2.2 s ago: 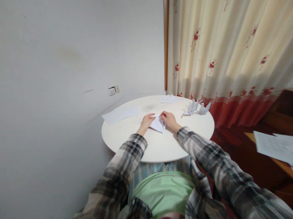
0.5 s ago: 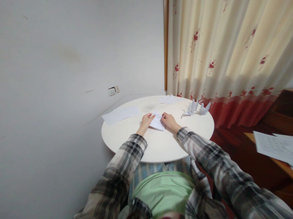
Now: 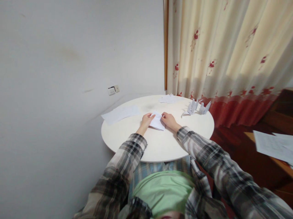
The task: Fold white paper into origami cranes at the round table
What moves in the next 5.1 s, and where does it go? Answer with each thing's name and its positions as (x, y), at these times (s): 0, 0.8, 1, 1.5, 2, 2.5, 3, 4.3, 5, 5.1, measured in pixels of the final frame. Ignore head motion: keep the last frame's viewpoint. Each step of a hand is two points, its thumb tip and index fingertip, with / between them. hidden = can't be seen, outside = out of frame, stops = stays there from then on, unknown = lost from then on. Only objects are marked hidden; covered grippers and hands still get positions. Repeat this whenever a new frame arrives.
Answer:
left hand: (155, 116)/(155, 115) (155, 116)/(155, 115) (155, 116)/(155, 115) (155, 116)/(155, 116) (155, 116)/(155, 116) (156, 117)/(156, 117) (157, 119)/(157, 118) (159, 120)/(158, 120) stops

